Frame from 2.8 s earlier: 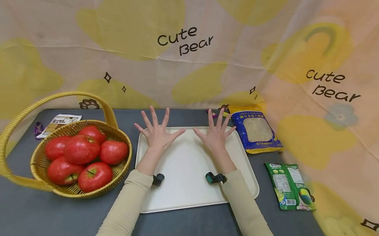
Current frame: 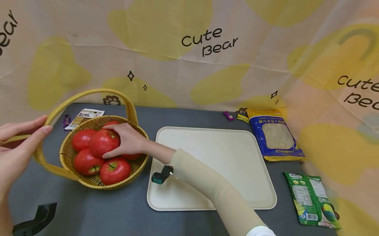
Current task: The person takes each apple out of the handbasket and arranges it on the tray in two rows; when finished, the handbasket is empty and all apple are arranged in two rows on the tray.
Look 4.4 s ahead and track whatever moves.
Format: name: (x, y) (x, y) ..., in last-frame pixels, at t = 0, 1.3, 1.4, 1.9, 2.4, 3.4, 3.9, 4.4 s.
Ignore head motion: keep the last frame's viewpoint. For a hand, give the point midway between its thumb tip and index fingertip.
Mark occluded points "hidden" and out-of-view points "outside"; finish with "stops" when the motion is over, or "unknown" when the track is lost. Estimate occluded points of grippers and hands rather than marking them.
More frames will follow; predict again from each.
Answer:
red apple: (104, 143) (179, 140) stops
red apple: (133, 155) (133, 155) (133, 155) (133, 155) (133, 155) (128, 147) (127, 147) (140, 140)
right hand: (100, 142) (174, 139) (174, 139) (173, 139) (156, 132) (122, 148) (123, 147) (138, 141)

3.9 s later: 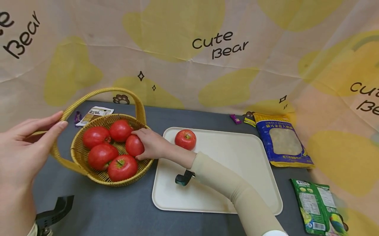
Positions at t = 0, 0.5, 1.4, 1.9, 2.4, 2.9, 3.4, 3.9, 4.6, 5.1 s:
red apple: (136, 146) (149, 139) (217, 141) (215, 142) stops
right hand: (131, 145) (146, 140) (212, 142) (209, 144) (207, 147) (211, 143) (198, 133) (145, 138) (117, 168) (117, 166)

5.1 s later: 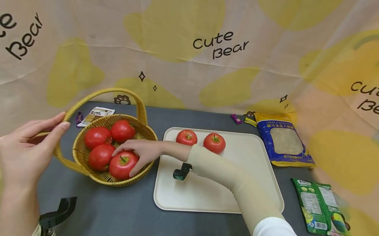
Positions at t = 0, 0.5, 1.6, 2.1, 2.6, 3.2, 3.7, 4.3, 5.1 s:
red apple: (124, 165) (151, 150) (236, 153) (247, 147) (245, 146) stops
right hand: (118, 166) (150, 148) (237, 150) (246, 144) (245, 142) (245, 142) (252, 131) (207, 113) (126, 137)

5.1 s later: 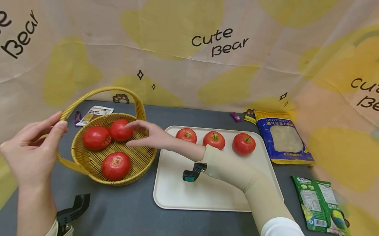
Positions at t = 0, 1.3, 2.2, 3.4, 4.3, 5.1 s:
red apple: (116, 166) (119, 157) (178, 169) (182, 177) (185, 181) (185, 181)
right hand: (125, 136) (111, 157) (172, 161) (180, 180) (183, 182) (170, 152)

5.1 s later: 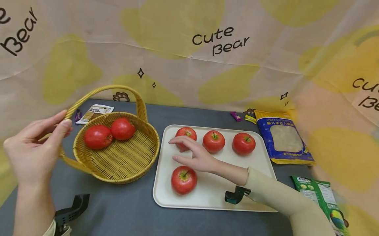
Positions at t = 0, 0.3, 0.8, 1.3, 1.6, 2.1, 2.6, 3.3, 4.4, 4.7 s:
red apple: (123, 128) (123, 128) (123, 128) (123, 129) (124, 133) (129, 134) (144, 141) (195, 151) (224, 177) (221, 179)
right hand: (170, 151) (157, 143) (130, 127) (116, 126) (118, 132) (122, 136) (137, 140) (189, 148) (214, 178) (210, 181)

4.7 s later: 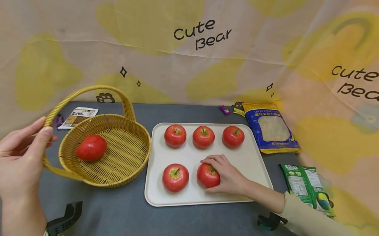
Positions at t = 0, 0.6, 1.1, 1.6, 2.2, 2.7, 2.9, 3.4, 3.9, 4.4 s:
red apple: (92, 148) (92, 148) (92, 148) (92, 148) (92, 148) (92, 148) (92, 148) (86, 148) (95, 141) (135, 141)
right hand: (201, 177) (201, 176) (200, 174) (184, 158) (147, 146) (107, 138) (93, 138) (82, 146) (92, 141) (131, 139)

